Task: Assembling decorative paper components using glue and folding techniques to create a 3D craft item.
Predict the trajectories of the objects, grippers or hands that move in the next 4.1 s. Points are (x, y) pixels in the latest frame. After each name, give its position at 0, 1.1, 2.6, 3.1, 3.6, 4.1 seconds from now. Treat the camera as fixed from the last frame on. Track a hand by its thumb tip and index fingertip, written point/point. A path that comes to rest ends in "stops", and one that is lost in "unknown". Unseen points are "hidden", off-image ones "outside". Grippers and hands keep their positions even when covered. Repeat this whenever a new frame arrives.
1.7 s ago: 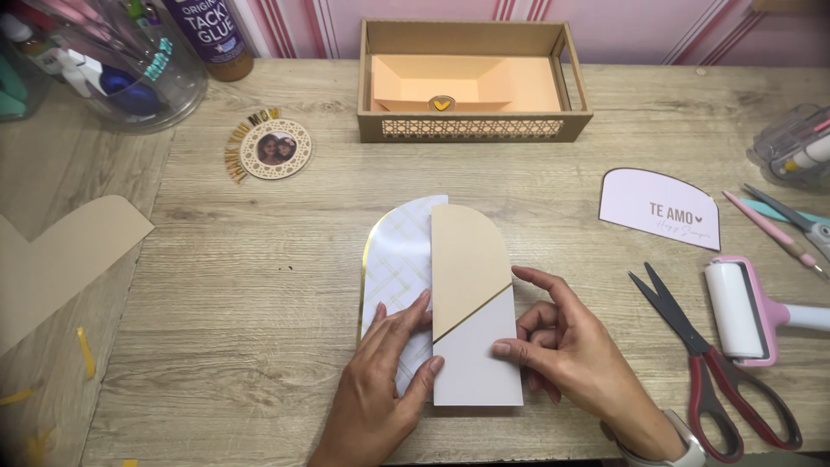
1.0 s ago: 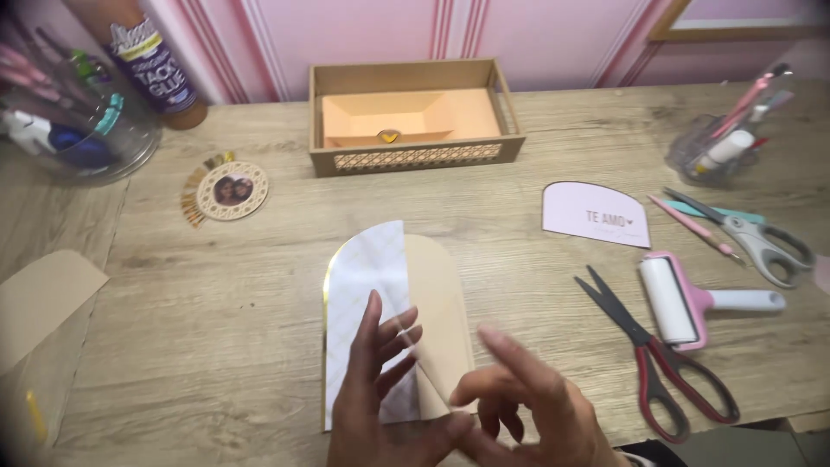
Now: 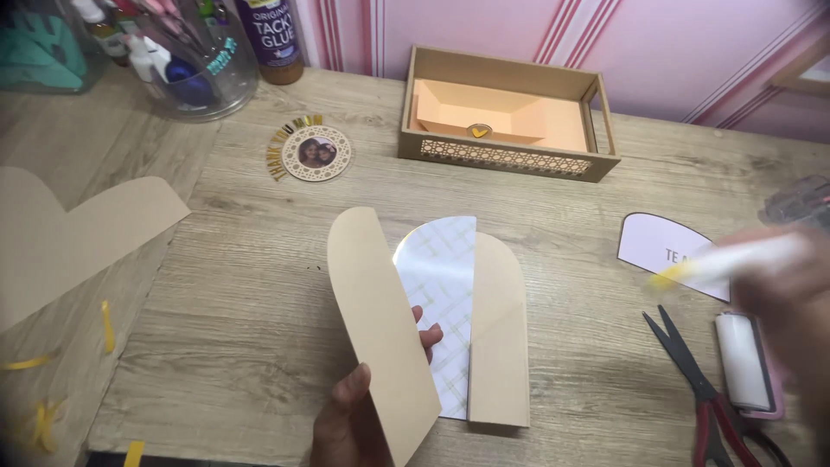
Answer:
small white glue bottle with yellow tip: (737, 263) (555, 366) (502, 332) (499, 395) (553, 410) (546, 312)
left hand: (366, 368)/(411, 317) (375, 378)/(417, 330) (387, 380)/(425, 328) (387, 382)/(431, 339) stops
right hand: (678, 293)/(671, 281) (546, 373)/(550, 366) (493, 337)/(524, 350) (485, 399)/(517, 407) (537, 413)/(563, 421) (534, 317)/(557, 329)

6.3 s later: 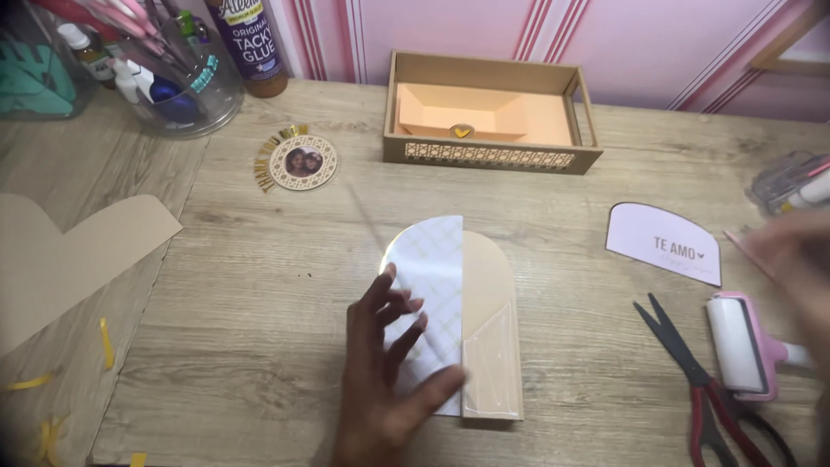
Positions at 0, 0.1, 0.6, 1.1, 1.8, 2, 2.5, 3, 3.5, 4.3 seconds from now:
beige and white half-arch panel with gold stripe: (412, 301) (438, 287) (511, 322) (494, 319) (484, 328) stops
left hand: (462, 374)/(389, 273) (497, 374)/(414, 264) (473, 363)/(459, 297) (458, 342)/(448, 293) (466, 380)/(448, 307) (463, 376)/(447, 306) (462, 374)/(447, 306) (470, 387)/(449, 308) (471, 403)/(452, 304) (471, 402)/(453, 308)
right hand: (771, 237)/(754, 249) (615, 380)/(611, 346) (562, 370)/(560, 351) (542, 351)/(536, 296) (525, 401)/(521, 312) (520, 403)/(520, 309) (516, 405)/(520, 309) stops

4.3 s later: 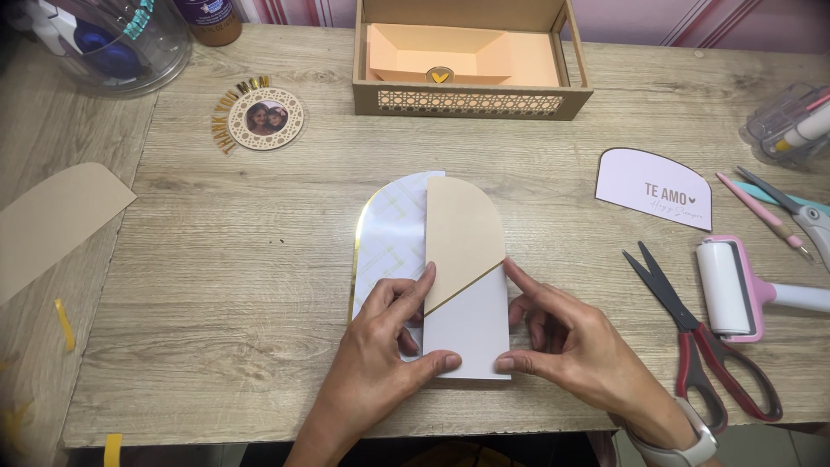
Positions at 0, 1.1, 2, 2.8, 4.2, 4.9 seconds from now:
left hand: (457, 363)/(435, 268) (458, 363)/(436, 272) (456, 362)/(437, 274) (442, 366)/(441, 308) (457, 362)/(453, 296) (483, 392)/(488, 369)
right hand: (500, 368)/(507, 265) (501, 371)/(508, 267) (501, 370)/(508, 263) (508, 352)/(520, 259) (494, 365)/(492, 282) (509, 365)/(492, 313)

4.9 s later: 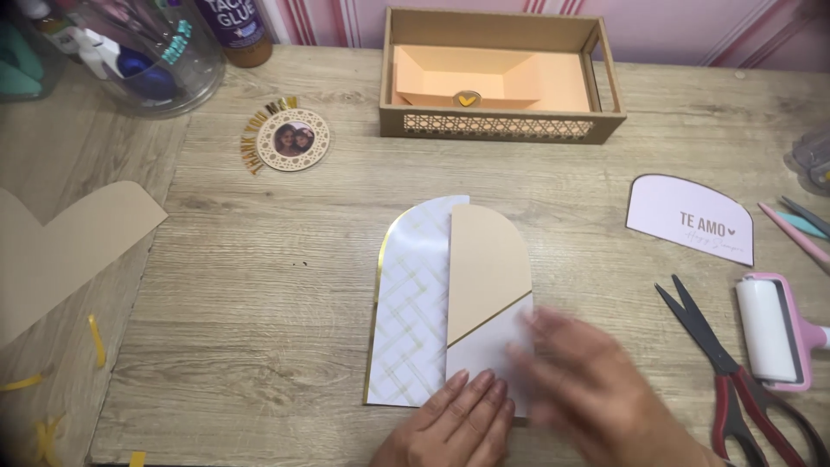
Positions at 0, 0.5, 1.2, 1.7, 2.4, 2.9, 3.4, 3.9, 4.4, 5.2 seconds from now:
beige and white half-arch panel with gold stripe: (490, 311) (490, 311) (490, 311) (498, 303) (536, 305) (532, 287) (545, 289) (545, 298) (543, 306) (547, 310)
arched card base with white and gold patterned panel: (415, 301) (415, 301) (415, 301) (422, 288) (453, 266) (450, 243) (449, 244) (444, 250) (445, 256) (447, 262)
left hand: (504, 432)/(509, 407) (503, 437)/(513, 408) (456, 410)/(478, 380) (395, 373)/(340, 289) (442, 338)/(400, 276) (440, 335)/(379, 244) (440, 338)/(380, 249) (467, 363)/(359, 222) (449, 363)/(364, 227) (445, 365)/(342, 237)
right hand: (532, 405)/(516, 351) outside/(476, 343) (550, 359)/(559, 266) (553, 361)/(553, 286) (530, 353)/(537, 308) (522, 344)/(533, 314) (540, 363)/(546, 316) (546, 371)/(553, 321) (543, 369)/(549, 323) (543, 373)/(550, 329)

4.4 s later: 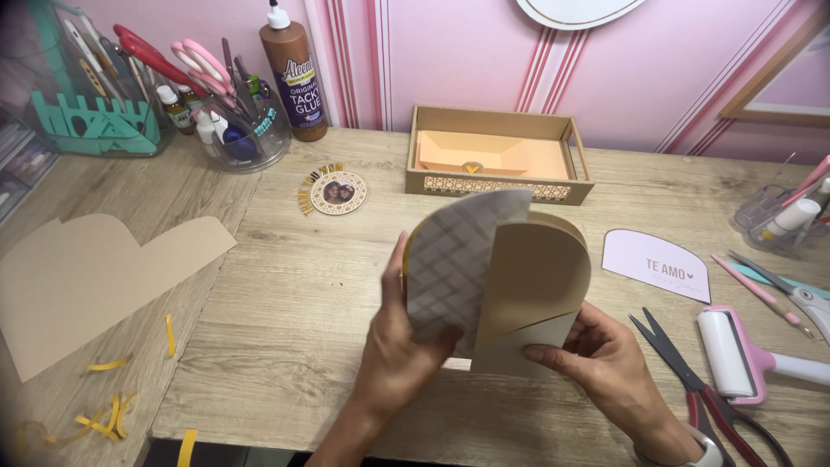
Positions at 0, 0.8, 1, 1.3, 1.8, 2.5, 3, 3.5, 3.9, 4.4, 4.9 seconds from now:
beige and white half-arch panel with gold stripe: (529, 304) (531, 303) (539, 300) (522, 304) (539, 299) (520, 308) (511, 336) stops
arched card base with white and gold patterned panel: (455, 269) (457, 269) (464, 269) (451, 280) (463, 261) (447, 287) (448, 328) stops
left hand: (458, 335)/(401, 234) (455, 328)/(389, 233) (433, 334)/(390, 235) (455, 333)/(405, 247) (443, 326)/(362, 280) (439, 335)/(370, 265) (526, 437)/(528, 429) (528, 425)/(538, 403) (528, 426)/(537, 405) (532, 432)/(538, 412) (545, 439)/(541, 427)
right hand: (531, 355)/(535, 321) (531, 357)/(535, 323) (537, 351)/(543, 317) (521, 352)/(525, 312) (529, 350)/(543, 326) (530, 358)/(536, 308) (548, 364)/(545, 355) (521, 380)/(517, 378) (518, 381)/(514, 377) (530, 428)/(487, 378) (568, 377)/(562, 298)

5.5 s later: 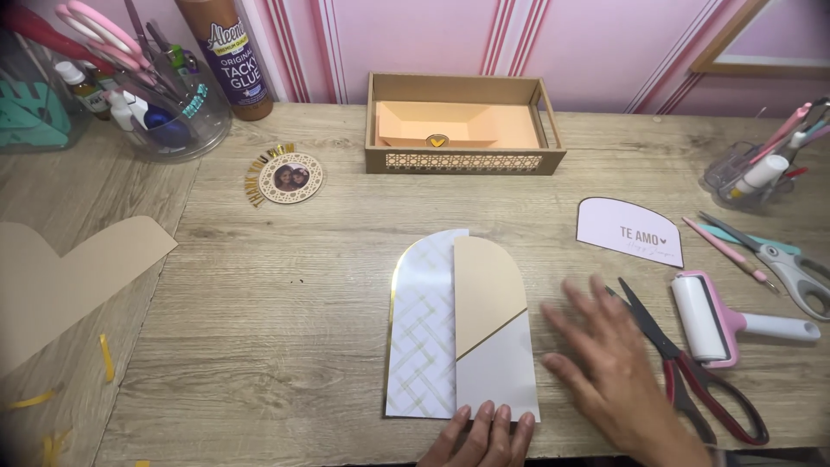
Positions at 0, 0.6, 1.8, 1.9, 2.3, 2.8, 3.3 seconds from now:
beige and white half-arch panel with gold stripe: (493, 328) (494, 330) (521, 260) (494, 248) (449, 249) (473, 240) (487, 236)
arched card base with white and gold patterned panel: (425, 324) (428, 328) (440, 222) (412, 213) (381, 203) (388, 202) (409, 220)
left hand: (524, 433)/(529, 418) (417, 388)/(375, 324) (487, 346)/(464, 316) (470, 338)/(447, 299) (423, 321)/(440, 294) (426, 319)/(418, 287) (452, 323)/(442, 304)
right hand: (547, 361)/(542, 306) (518, 367)/(523, 323) (521, 315)/(522, 284) (502, 342)/(521, 305) (473, 360)/(490, 324) (481, 353)/(492, 299) (505, 293)/(503, 260)

